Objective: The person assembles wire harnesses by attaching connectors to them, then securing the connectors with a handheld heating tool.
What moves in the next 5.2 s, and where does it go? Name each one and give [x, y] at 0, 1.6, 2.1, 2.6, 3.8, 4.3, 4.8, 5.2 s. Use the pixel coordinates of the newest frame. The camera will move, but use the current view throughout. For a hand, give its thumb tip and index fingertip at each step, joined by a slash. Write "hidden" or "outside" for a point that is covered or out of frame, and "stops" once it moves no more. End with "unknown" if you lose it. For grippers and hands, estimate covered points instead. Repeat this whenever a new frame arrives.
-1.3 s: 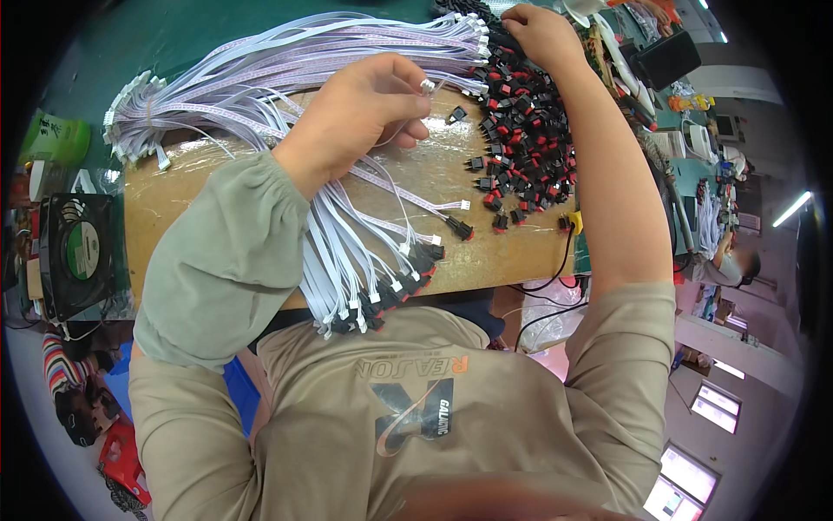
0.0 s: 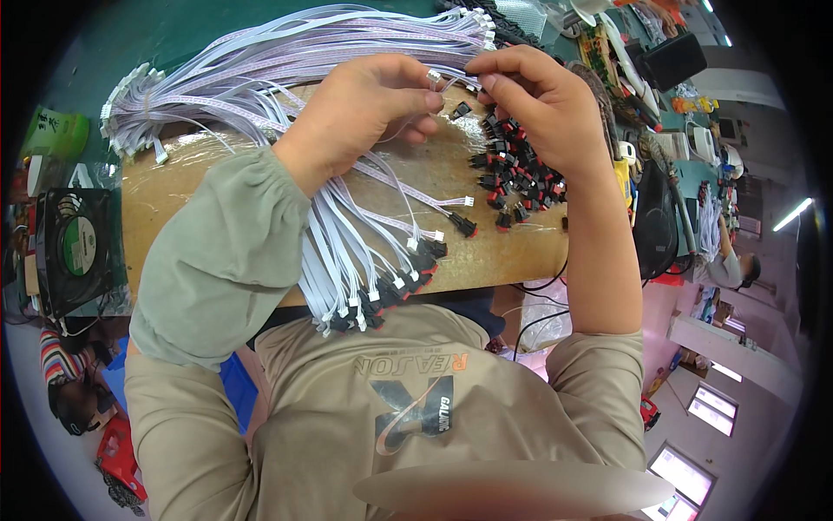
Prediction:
white ribbon cable with plug: [435, 81] [440, 80] [446, 86] [430, 79] [434, 83] [426, 90] [409, 97] [395, 97]
black heat-shrink sleeve: [470, 74] [446, 90] [453, 93] [440, 94] hidden hidden hidden hidden
left hand: [440, 97]/[440, 88] [441, 102]/[437, 93] [452, 109]/[445, 98] [443, 103]/[441, 94] [448, 109]/[445, 102] [449, 106]/[443, 105] [443, 118]/[438, 117] [435, 114]/[430, 112]
right hand: [491, 80]/[476, 64] [463, 81]/[457, 49] [468, 94]/[465, 81] [477, 110]/[470, 89] [488, 109]/[481, 97] [486, 115]/[478, 93] [479, 122]/[467, 105] [565, 143]/[567, 129]

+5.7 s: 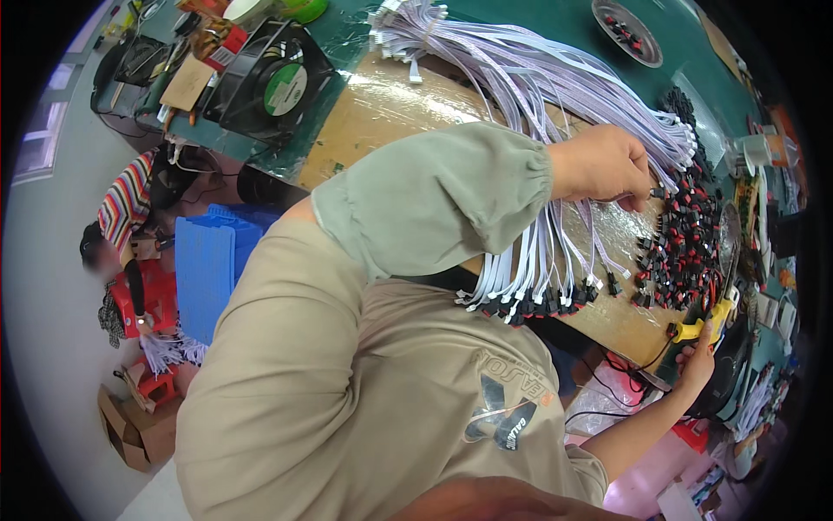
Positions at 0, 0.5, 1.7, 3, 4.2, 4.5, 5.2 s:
yellow soldering gun: [718, 315] [721, 313] [686, 310] [679, 316] [728, 342] [727, 317] [724, 313]
black and red rocker switch: [660, 193] hidden [655, 183] [654, 179] [658, 179] [654, 176] [663, 201]
white ribbon cable with plug: [648, 194] hidden [629, 195] [626, 191] [630, 192] [628, 192] [654, 207]
left hand: [643, 197]/[640, 194] [647, 195]/[643, 194] [642, 185]/[635, 184] [642, 178]/[635, 178] [644, 177]/[636, 177] [641, 176]/[634, 177] [652, 235]/[650, 228]
right hand: [709, 323]/[693, 345] [709, 314]/[695, 340] [645, 342]/[662, 298] [640, 341]/[661, 302] [702, 355]/[707, 323] [722, 332]/[711, 323] [685, 266]/[692, 244]

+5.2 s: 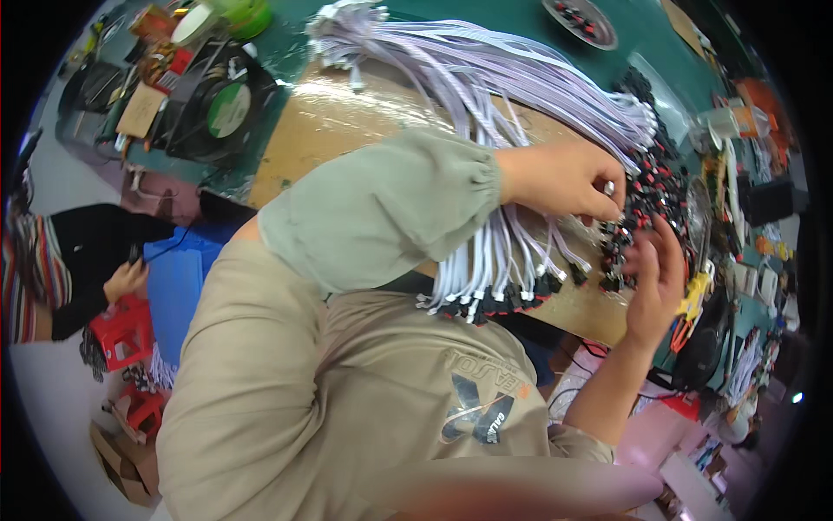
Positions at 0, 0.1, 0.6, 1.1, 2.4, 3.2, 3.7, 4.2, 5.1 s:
black and red rocker switch: [617, 181] [619, 184] [626, 202] [611, 197] hidden hidden hidden hidden hidden
white ribbon cable with plug: [608, 190] [604, 182] [609, 175] [600, 174] [559, 227] [559, 227] [559, 227] hidden hidden
white ribbon cable with plug: hidden hidden hidden hidden hidden [615, 151] [610, 179] [604, 168] [603, 144]
left hand: [611, 217]/[608, 210] [610, 213]/[607, 206] [600, 207]/[594, 194] [596, 202]/[590, 187] [595, 170]/[593, 159] [601, 162]/[608, 143] [596, 184]/[594, 169] [593, 178]/[596, 170] [597, 163]/[594, 161]
right hand: [650, 244]/[655, 221] [633, 220]/[633, 199] [630, 211]/[629, 194] [614, 207]/[615, 189] [623, 218]/[625, 206] [624, 159]/[627, 155] [636, 189]/[634, 184] [621, 155]/[621, 142] [641, 170]/[633, 160]

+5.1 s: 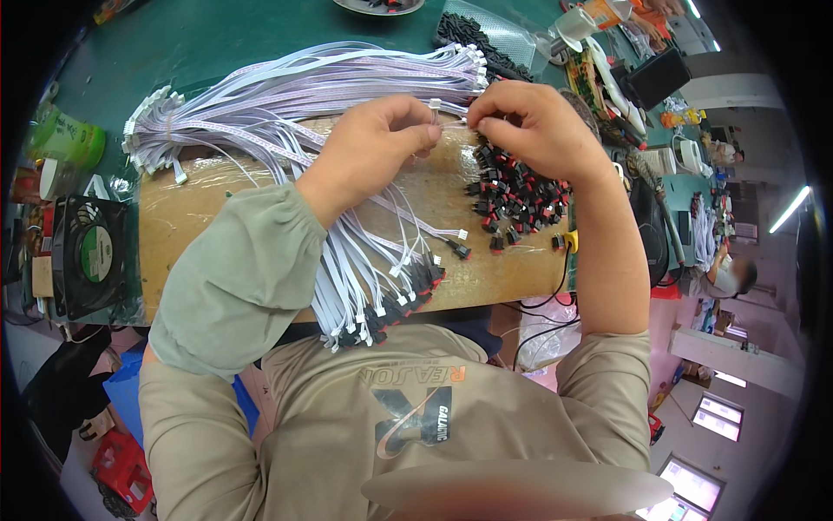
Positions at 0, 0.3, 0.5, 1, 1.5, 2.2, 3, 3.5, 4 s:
white ribbon cable with plug: [436, 111] [429, 101] [421, 109] [414, 104] [413, 105] [411, 100] [412, 100] [424, 107] [433, 122]
black heat-shrink sleeve: hidden hidden hidden hidden [460, 99] [456, 100] [457, 102] [433, 119] hidden
left hand: [436, 133]/[434, 132] [435, 127]/[435, 124] [433, 130]/[433, 123] [433, 123]/[432, 117] [433, 126]/[432, 118] [431, 121]/[431, 114] [431, 122]/[431, 116] [434, 131]/[433, 120] [438, 146]/[433, 141]
right hand: [488, 118]/[478, 110] [502, 54]/[503, 43] [485, 52]/[489, 38] [506, 44]/[505, 37] [477, 102]/[464, 89] [472, 107]/[461, 93] [473, 106]/[461, 93] [452, 125]/[440, 110] [491, 138]/[485, 126]

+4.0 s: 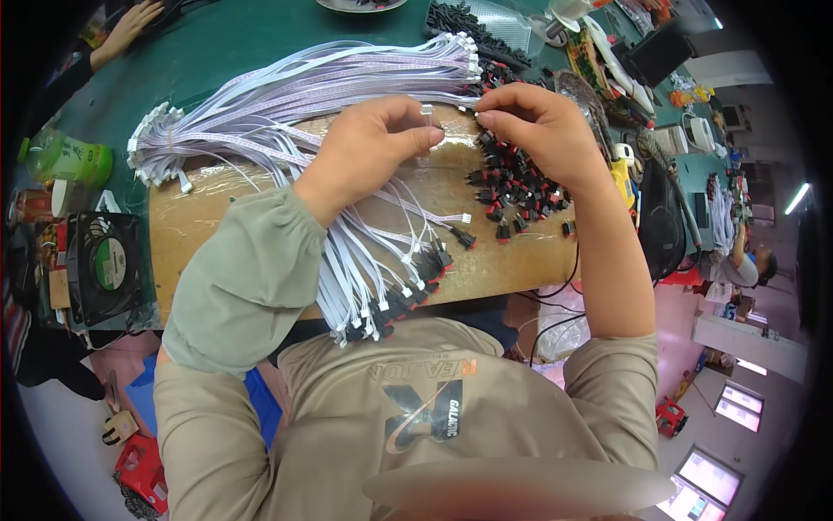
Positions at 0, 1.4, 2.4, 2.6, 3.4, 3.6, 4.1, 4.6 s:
black and red rocker switch: hidden hidden [486, 124] [471, 119] [468, 122] [470, 125] [455, 127] [452, 128]
white ribbon cable with plug: [427, 113] [419, 107] [412, 101] [414, 102] [415, 104] [417, 103] [406, 118] [402, 120]
left hand: [433, 137]/[429, 132] [431, 132]/[431, 126] [433, 122]/[434, 117] [437, 125]/[439, 116] [438, 126]/[439, 119] [440, 125]/[440, 122] [437, 132]/[435, 134] [435, 138]/[430, 137]
right hand: [486, 124]/[480, 113] [523, 77]/[521, 67] [495, 132]/[494, 114] [485, 117]/[474, 108] [483, 115]/[467, 112] [483, 118]/[470, 113] [464, 125]/[462, 118] [465, 126]/[460, 114]

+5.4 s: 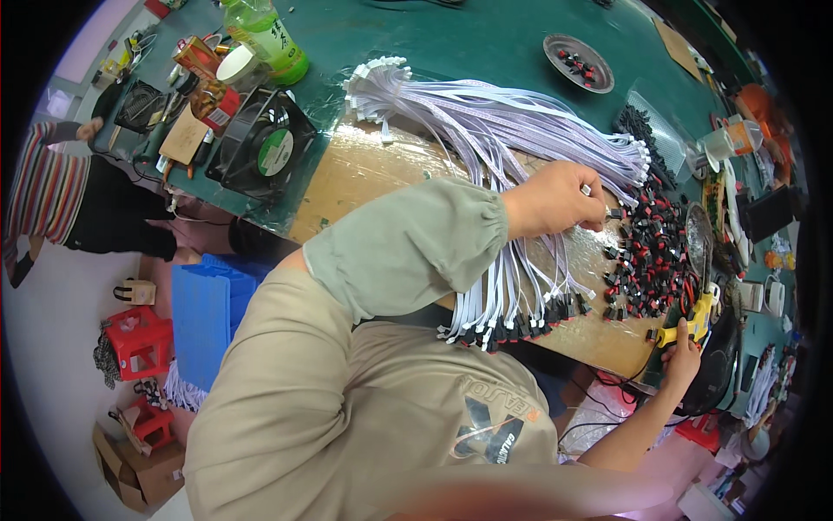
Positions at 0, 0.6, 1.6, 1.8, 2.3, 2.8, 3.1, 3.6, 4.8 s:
yellow soldering gun: [703, 310] [723, 340] [645, 322] [645, 321] [650, 326] [644, 323] [644, 322] [649, 327] [665, 335]
right hand: [686, 321]/[675, 346] [687, 362]/[701, 324] [605, 354]/[618, 321] [604, 352]/[616, 326] [612, 361]/[626, 314] [605, 354]/[621, 315] [603, 352]/[618, 319] [605, 356]/[624, 316] [625, 367]/[644, 317]

